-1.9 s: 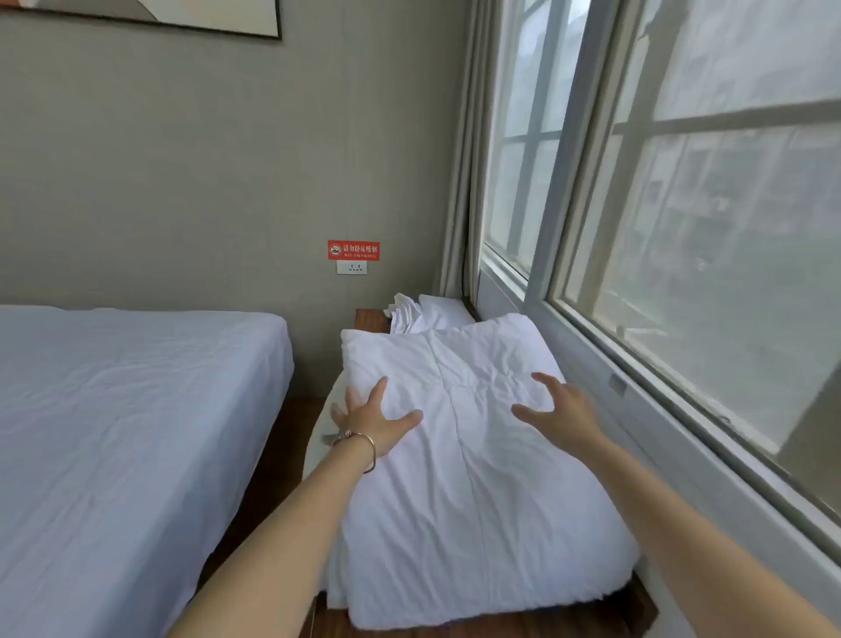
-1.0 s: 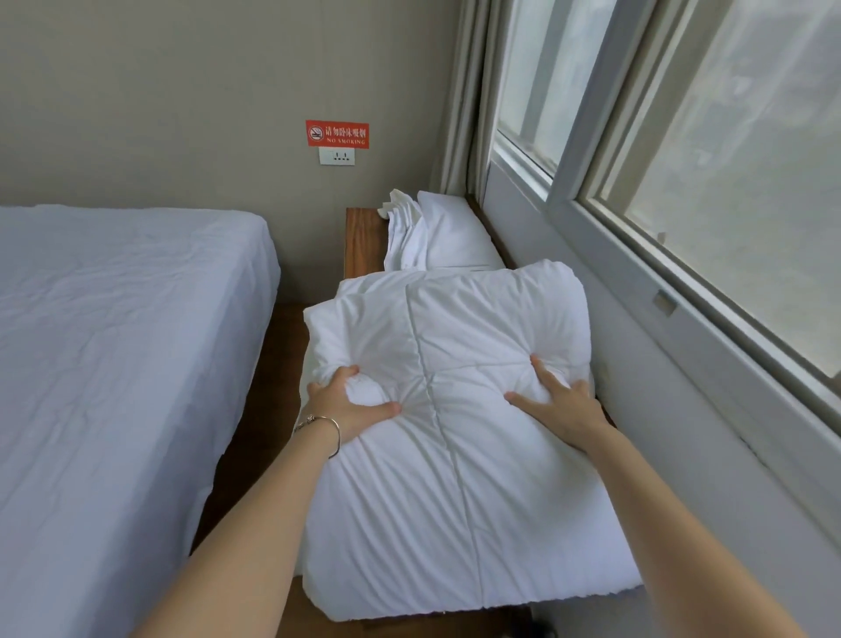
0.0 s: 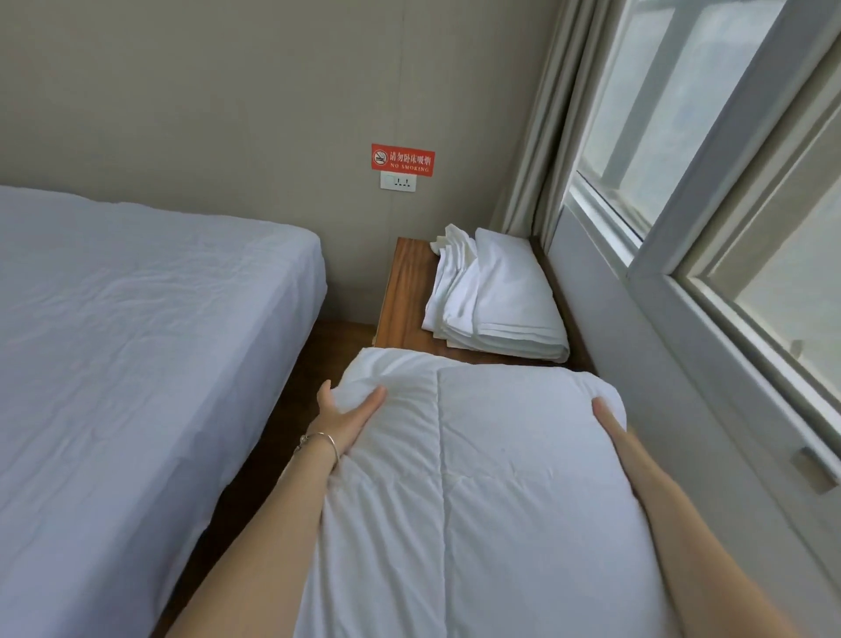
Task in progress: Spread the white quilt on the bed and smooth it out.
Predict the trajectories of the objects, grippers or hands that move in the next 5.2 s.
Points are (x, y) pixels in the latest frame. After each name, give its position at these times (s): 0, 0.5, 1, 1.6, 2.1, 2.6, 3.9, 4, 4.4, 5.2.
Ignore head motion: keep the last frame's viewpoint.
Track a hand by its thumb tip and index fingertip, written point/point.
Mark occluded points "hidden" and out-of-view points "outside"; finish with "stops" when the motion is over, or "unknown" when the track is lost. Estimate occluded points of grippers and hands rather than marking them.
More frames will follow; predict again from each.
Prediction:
white quilt: (480, 500) (467, 491) (463, 493) (91, 458) outside outside outside outside outside outside
left hand: (384, 387)/(331, 381) (387, 392)/(359, 402) (392, 407)/(358, 384) outside outside outside outside outside outside outside
right hand: (590, 397)/(604, 408) (571, 404)/(595, 440) (564, 428)/(578, 436) (147, 294)/(215, 301) outside outside outside outside outside outside

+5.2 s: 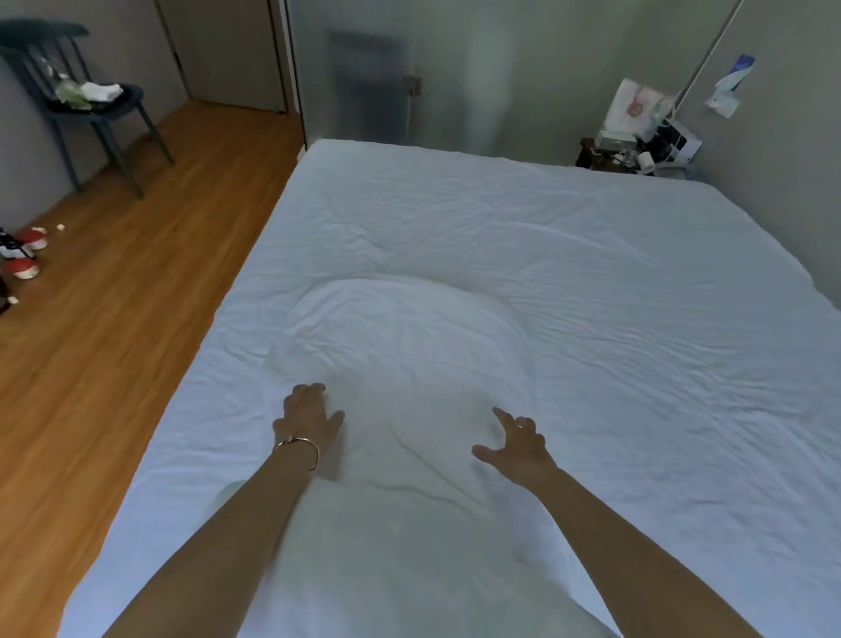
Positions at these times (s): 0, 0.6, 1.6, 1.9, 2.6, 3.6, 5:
white quilt: (407, 460) (401, 413) (418, 338) (424, 262) (413, 314) (417, 390) (456, 381)
left hand: (341, 411)/(320, 388) (342, 387)/(293, 367) (392, 308)/(349, 271) (398, 192)/(360, 164) (392, 318)/(370, 297) (351, 540)/(269, 539) (383, 435)/(373, 462)
right hand: (470, 450)/(497, 410) (455, 381)/(509, 354) (457, 329)/(491, 280) (456, 217)/(482, 178) (457, 319)/(463, 302) (415, 546)/(415, 499) (425, 527)/(405, 449)

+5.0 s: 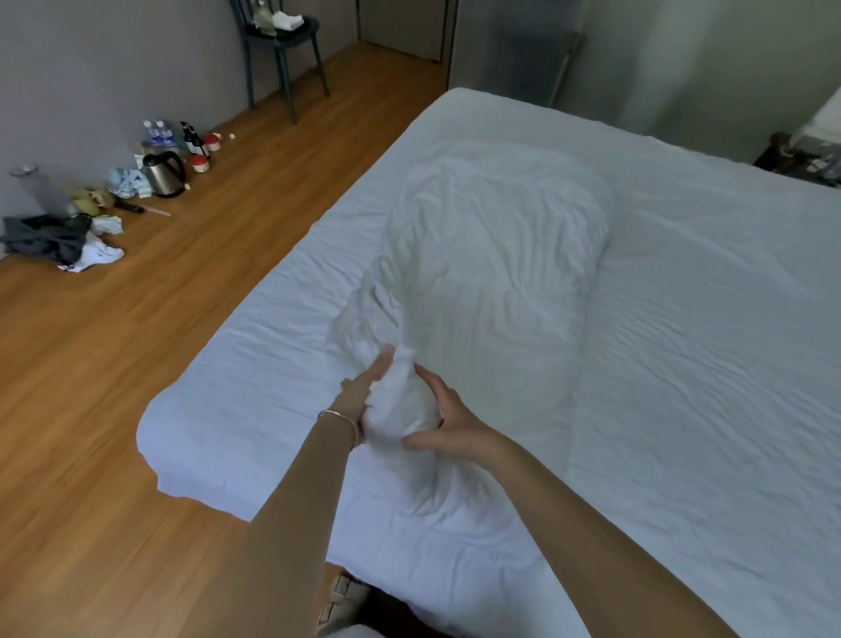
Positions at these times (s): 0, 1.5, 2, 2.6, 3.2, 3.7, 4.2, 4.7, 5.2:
white quilt: (480, 322) (669, 407) (676, 401) (636, 341) (621, 329) (603, 353) (606, 383) (578, 372) (573, 350)
left hand: (392, 343)/(385, 374) outside/(839, 448) (769, 465)/(737, 437) (738, 316)/(674, 321) (721, 343)/(717, 323) (689, 412)/(681, 388) (561, 489)/(552, 454) (393, 449)/(381, 407) (423, 412)/(427, 366)
right hand: (401, 435)/(410, 367) outside (839, 514)/outside (741, 389)/(816, 361) (769, 365)/(777, 343) (711, 414)/(722, 393) (594, 487)/(600, 455) (461, 484)/(480, 448) (460, 373)/(483, 380)

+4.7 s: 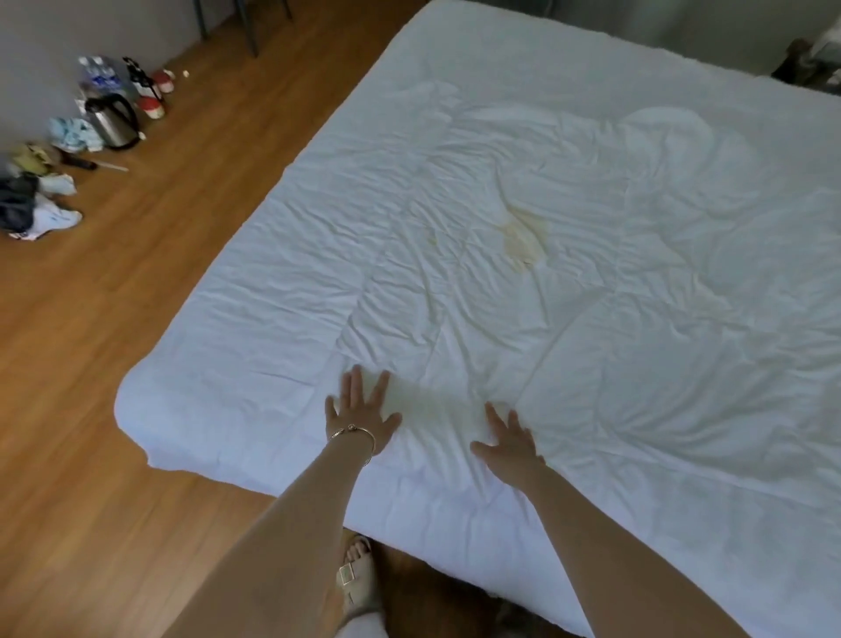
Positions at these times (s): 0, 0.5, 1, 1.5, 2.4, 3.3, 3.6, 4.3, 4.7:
white quilt: (598, 316) (608, 304) (603, 305) (583, 303) (579, 311) (650, 303) (651, 305) (759, 365) outside
left hand: (397, 411)/(380, 367) (428, 370)/(428, 319) (408, 345)/(410, 327) (591, 367)/(601, 328) outside (825, 395)/(824, 317) (822, 365)/(816, 309) outside outside
right hand: (472, 442)/(490, 403) (466, 325)/(491, 330) (449, 315)/(468, 298) (614, 387)/(638, 364) outside (825, 421)/(840, 423) (811, 409)/(829, 397) outside outside

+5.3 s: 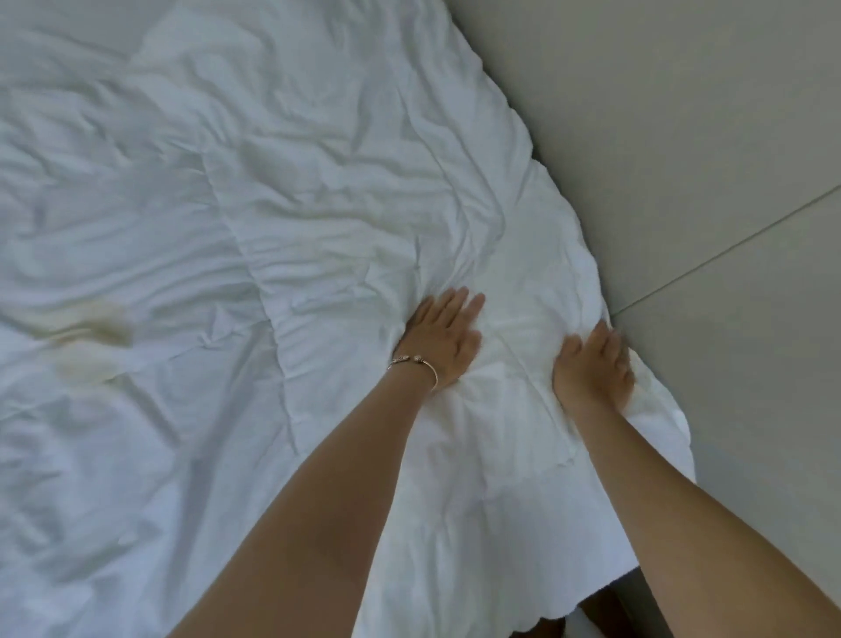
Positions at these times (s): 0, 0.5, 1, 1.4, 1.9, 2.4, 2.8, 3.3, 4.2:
white quilt: (289, 329) (330, 312) (294, 328) (47, 10) stops
left hand: (475, 328)/(478, 289) (93, 464)/(115, 410) outside outside outside unknown
right hand: (577, 338)/(609, 325) (200, 432)/(220, 387) outside outside outside unknown

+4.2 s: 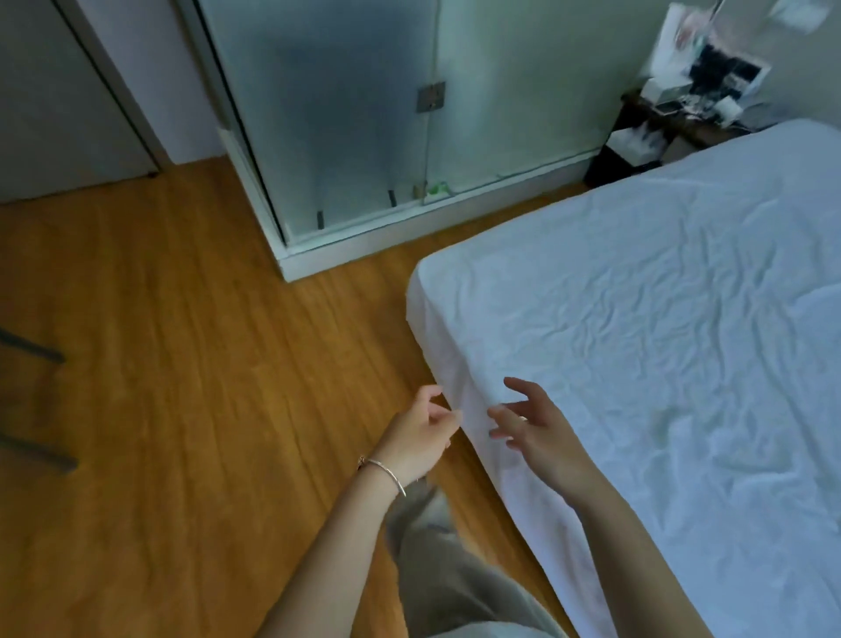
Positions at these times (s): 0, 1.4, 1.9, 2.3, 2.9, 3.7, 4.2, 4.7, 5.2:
left hand: (460, 407)/(448, 384) (593, 53)/(599, 57) (732, 48)/(737, 57) outside outside outside outside outside (791, 161)/(810, 171)
right hand: (494, 402)/(499, 378) (605, 66)/(615, 69) (724, 59)/(734, 63) outside outside outside outside outside (795, 177)/(811, 180)

